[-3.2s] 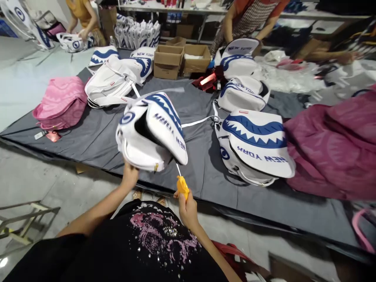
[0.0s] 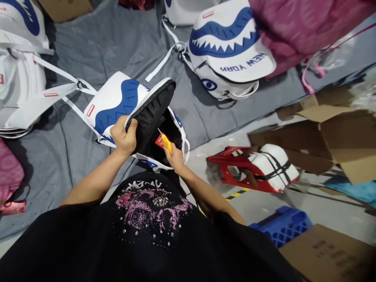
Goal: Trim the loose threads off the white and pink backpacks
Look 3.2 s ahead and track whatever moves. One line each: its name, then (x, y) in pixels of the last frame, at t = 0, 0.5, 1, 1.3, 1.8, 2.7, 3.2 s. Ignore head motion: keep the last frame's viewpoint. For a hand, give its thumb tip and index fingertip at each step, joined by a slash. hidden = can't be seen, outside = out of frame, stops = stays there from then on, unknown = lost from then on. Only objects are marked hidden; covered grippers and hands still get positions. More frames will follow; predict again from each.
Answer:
orange air blow gun: (166, 143) (200, 151) (184, 150) (211, 150) (199, 145) (174, 150) (177, 153)
white and blue shark backpack: (132, 118) (127, 120) (129, 125) (143, 130) (135, 107) (146, 93) (124, 104)
left hand: (136, 119)/(135, 125) (138, 120)/(138, 124) (163, 158)/(161, 147) (120, 150)/(130, 154) (126, 125)/(128, 121) (136, 114)/(133, 105) (99, 125)/(99, 120)
right hand: (165, 147)/(168, 144) (202, 155)/(205, 155) (182, 155)/(186, 158) (204, 159)/(208, 161) (191, 151)/(194, 152) (169, 153)/(172, 156) (171, 159)/(171, 157)

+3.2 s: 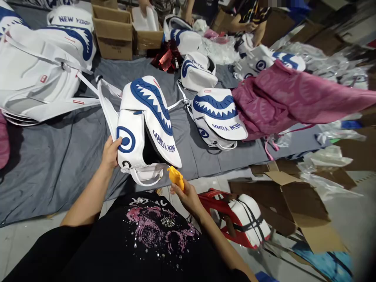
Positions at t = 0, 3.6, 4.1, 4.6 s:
orange air blow gun: (176, 179) hidden hidden (176, 146)
white and blue shark backpack: (34, 78) (34, 78) (13, 76) (54, 110)
left hand: (122, 139)/(120, 134) (141, 138)/(136, 133) (85, 114)/(74, 104) (144, 159)/(139, 159)

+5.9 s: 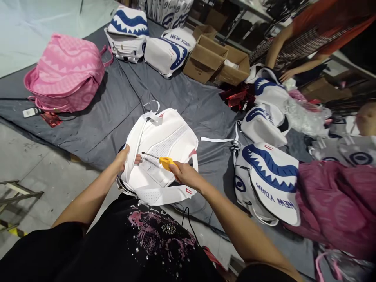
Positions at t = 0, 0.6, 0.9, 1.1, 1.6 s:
orange air blow gun: (167, 164) (181, 140) (165, 160) (168, 176) (183, 176)
white and blue shark backpack: (160, 155) (154, 154) (160, 154) (165, 155) (175, 155)
right hand: (174, 157)/(176, 163) (179, 147)/(181, 151) (168, 160)/(174, 163) (163, 175)/(171, 179) (186, 173)/(186, 180)

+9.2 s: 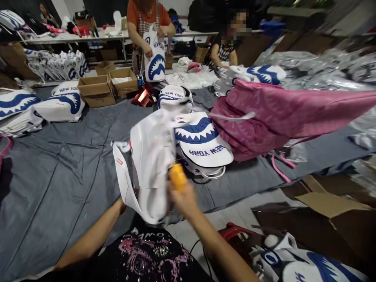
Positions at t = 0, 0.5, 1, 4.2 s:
orange air blow gun: (177, 177) (151, 185) (153, 195) hidden
white and blue shark backpack: hidden (128, 165) (100, 187) (58, 180)
right hand: (166, 189)/(166, 183) (144, 190)/(146, 189) (151, 190)/(147, 196) unknown

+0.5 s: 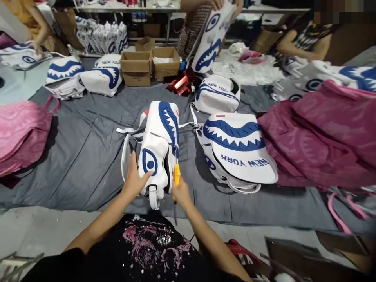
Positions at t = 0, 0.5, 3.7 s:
orange air blow gun: (176, 175) (176, 185) hidden
white and blue shark backpack: (159, 149) (127, 161) (104, 145)
left hand: (143, 169)/(130, 155) (111, 196)/(108, 183) (94, 181)/(95, 180)
right hand: (168, 178)/(169, 177) (176, 181)/(168, 184) unknown

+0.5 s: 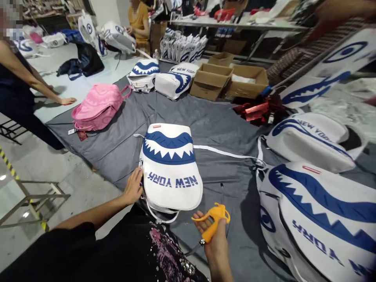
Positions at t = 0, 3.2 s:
white and blue shark backpack: (169, 164) (175, 144)
left hand: (144, 188)/(145, 174) (154, 172)/(153, 171)

